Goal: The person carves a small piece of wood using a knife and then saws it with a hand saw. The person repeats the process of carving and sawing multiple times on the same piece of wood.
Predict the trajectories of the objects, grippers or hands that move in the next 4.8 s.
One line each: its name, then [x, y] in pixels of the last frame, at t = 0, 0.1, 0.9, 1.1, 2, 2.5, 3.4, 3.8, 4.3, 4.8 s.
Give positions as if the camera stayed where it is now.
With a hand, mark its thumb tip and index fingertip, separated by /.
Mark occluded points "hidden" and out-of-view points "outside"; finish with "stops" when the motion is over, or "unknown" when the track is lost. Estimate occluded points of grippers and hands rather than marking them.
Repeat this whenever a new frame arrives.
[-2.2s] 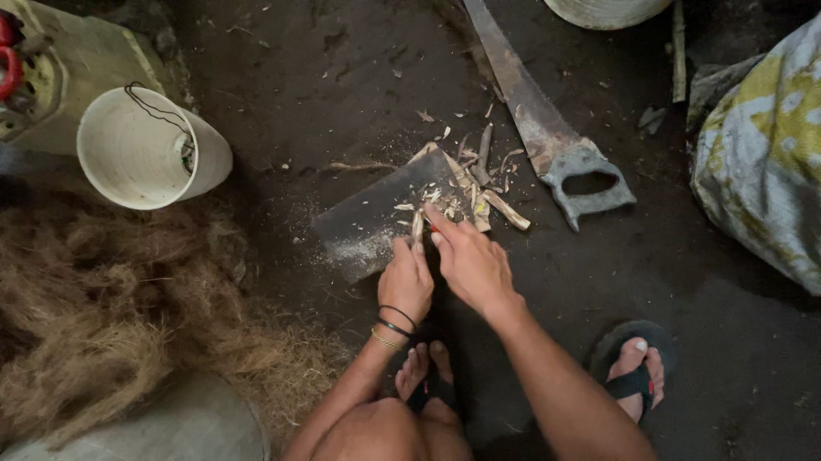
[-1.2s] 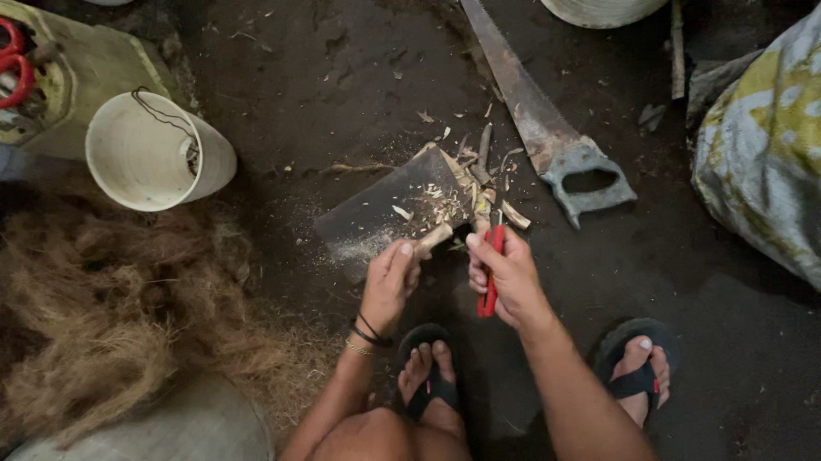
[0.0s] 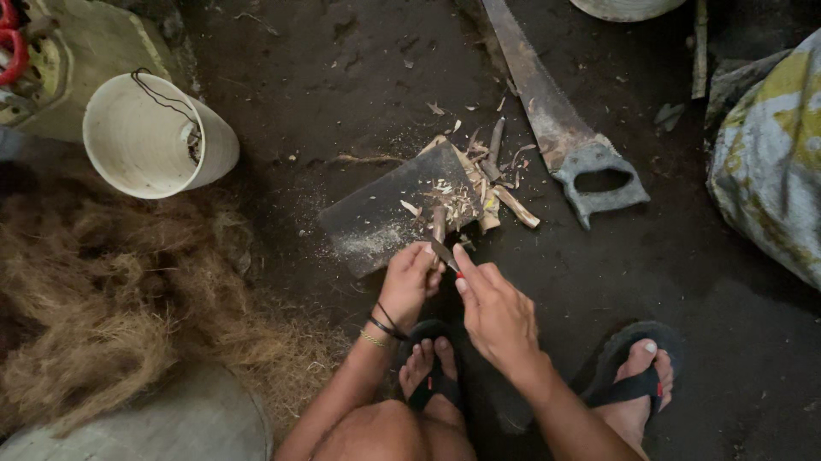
red-handled knife: [459, 273] [459, 271] [461, 235] [464, 260] [462, 236] [460, 258] [467, 228] [463, 260] [464, 245] [457, 250]
left hand: [431, 246]/[439, 256] [432, 248]/[441, 260] [433, 246]/[435, 252] [436, 244]/[437, 248] [432, 246]/[445, 256] [438, 247]/[450, 257] [443, 248]/[458, 259] [437, 245]/[447, 260] [436, 248]/[454, 261] [437, 245]/[447, 265]
right hand: [460, 282]/[456, 245] [460, 278]/[456, 242] [463, 238]/[458, 205] [466, 264]/[460, 228] [466, 244]/[462, 209] [462, 265]/[458, 228] [466, 229]/[464, 194] [468, 262]/[460, 225] [468, 247]/[462, 210] [458, 256]/[456, 214]

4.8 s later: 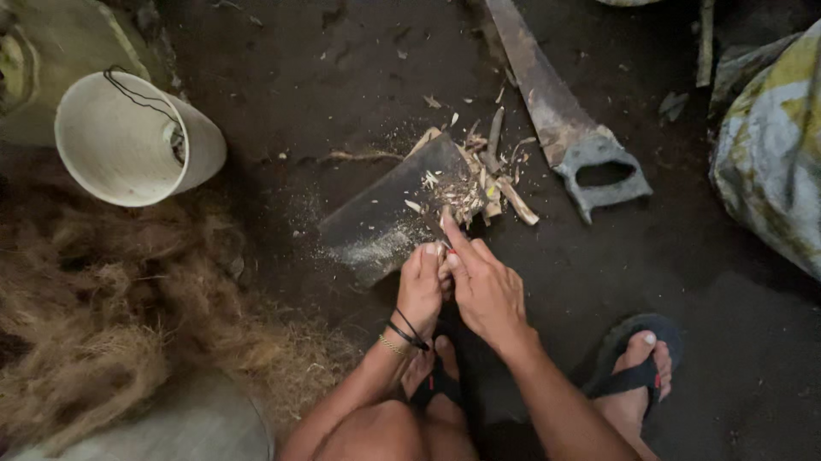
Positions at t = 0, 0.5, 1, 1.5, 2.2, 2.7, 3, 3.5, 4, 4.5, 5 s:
red-handled knife: [453, 254] [462, 267] [464, 257] [466, 244] [469, 234] [462, 261] [463, 227] [465, 234] [464, 227] [460, 246] [453, 258]
right hand: [454, 259]/[451, 216] [465, 271]/[465, 232] [468, 263]/[465, 226] [470, 249]/[468, 211] [468, 235]/[462, 200] [465, 265]/[460, 226] [464, 232]/[460, 194] [468, 241]/[466, 202] [465, 234]/[460, 198] [462, 246]/[452, 209] [454, 263]/[445, 224]

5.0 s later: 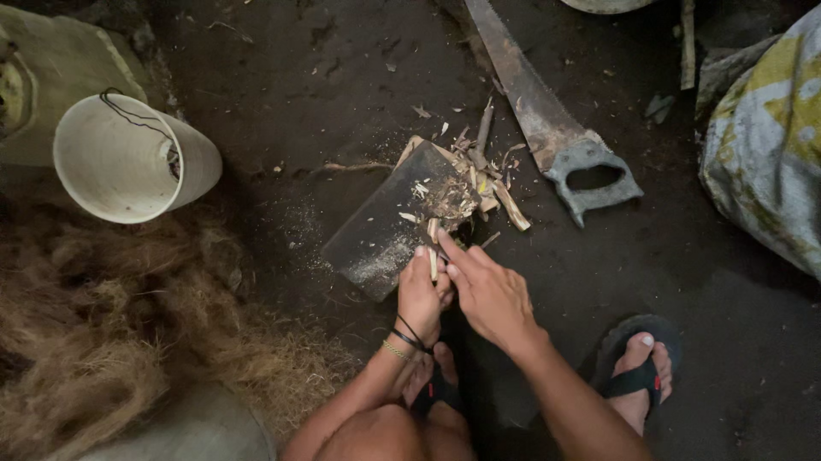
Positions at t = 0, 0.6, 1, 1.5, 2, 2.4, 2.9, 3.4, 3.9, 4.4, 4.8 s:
red-handled knife: [452, 264] [456, 245] [448, 267] [448, 252] [454, 247] [450, 282] [442, 244] [442, 244] [446, 267] [447, 265] [447, 244]
right hand: [452, 269]/[442, 231] [456, 251]/[446, 216] [454, 273]/[438, 237] [447, 254]/[429, 214] [454, 249]/[443, 213] [453, 288]/[437, 253] [441, 246]/[427, 211] [445, 249]/[430, 214] [452, 272]/[435, 238] [452, 271]/[434, 238] [449, 253]/[433, 220]

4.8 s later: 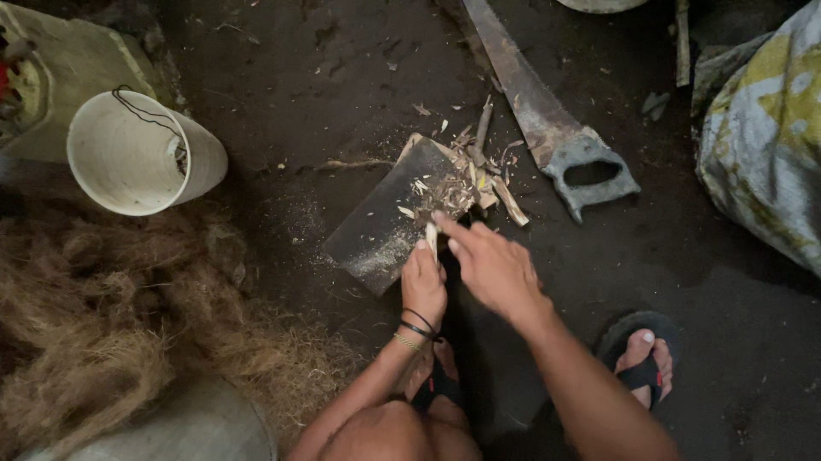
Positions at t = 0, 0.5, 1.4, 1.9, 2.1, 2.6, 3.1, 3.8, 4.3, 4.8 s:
red-handled knife: [453, 239] [453, 237] [449, 286] [451, 251] [451, 252] [452, 255] [450, 243] [450, 244] [453, 254] [456, 266]
right hand: [455, 248]/[439, 215] [453, 240]/[437, 206] [454, 292]/[435, 259] [455, 254]/[440, 221] [451, 259]/[434, 226] [455, 260]/[438, 228] [451, 251]/[435, 216] [452, 248]/[436, 217] [456, 265]/[436, 232] [461, 271]/[445, 239]

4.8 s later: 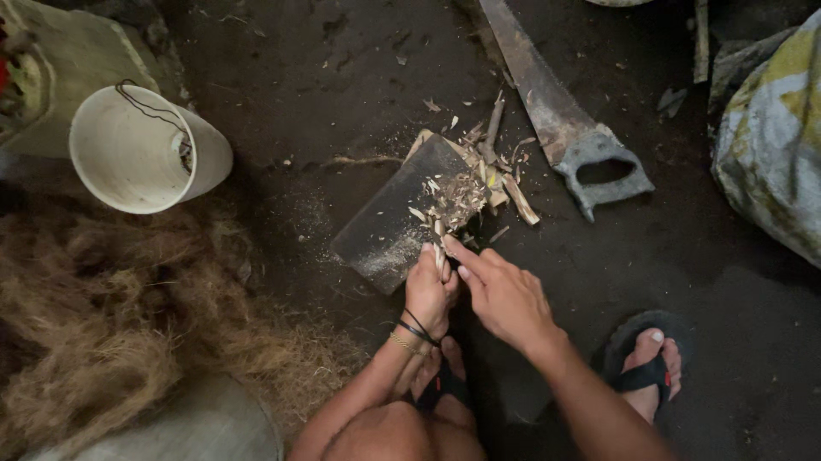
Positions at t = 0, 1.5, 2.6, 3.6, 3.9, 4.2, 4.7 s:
small wooden stick: [439, 247] [436, 245] [432, 244] [483, 270] [498, 256] [503, 257] [439, 210]
red-handled knife: [460, 264] [467, 243] [462, 239] hidden hidden hidden [483, 259]
left hand: [423, 244]/[440, 276] [425, 244]/[436, 273] [425, 240]/[428, 272] [464, 273]/[488, 272] [480, 286]/[493, 253] [488, 293]/[498, 252] [422, 220]/[417, 214]
right hand: [465, 269]/[449, 236] [467, 250]/[449, 217] [468, 249]/[451, 220] [459, 293]/[460, 282] [467, 276]/[462, 277] [467, 274]/[465, 259] [484, 263]/[500, 246]

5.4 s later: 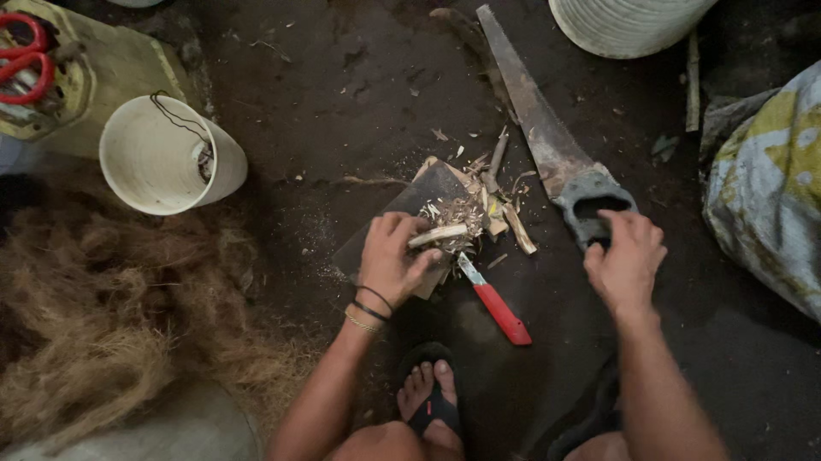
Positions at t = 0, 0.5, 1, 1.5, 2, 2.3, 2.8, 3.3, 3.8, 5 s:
small wooden stick: [437, 236] [441, 211] [453, 179] [452, 209] hidden hidden hidden hidden hidden hidden
rusty hand saw with grey handle: [558, 154] [563, 155] outside [558, 276] [542, 246] [545, 236] [542, 225] [539, 205] [551, 193] [531, 178]
left hand: [440, 251]/[422, 226] [437, 222]/[442, 202] [443, 195]/[459, 167] [450, 227]/[449, 197] [449, 216]/[451, 192] [447, 219]/[448, 193] [445, 214]/[449, 191] [447, 212]/[448, 189] [442, 214]/[446, 189] [440, 204]/[438, 185]
right hand: [596, 248]/[602, 213] [597, 252]/[589, 219] [621, 286]/[635, 266] [575, 329]/[583, 327] [557, 329]/[567, 321] [570, 335]/[582, 334] [561, 332]/[573, 330] [558, 318]/[562, 316] [566, 314]/[574, 315] [536, 296]/[542, 299]

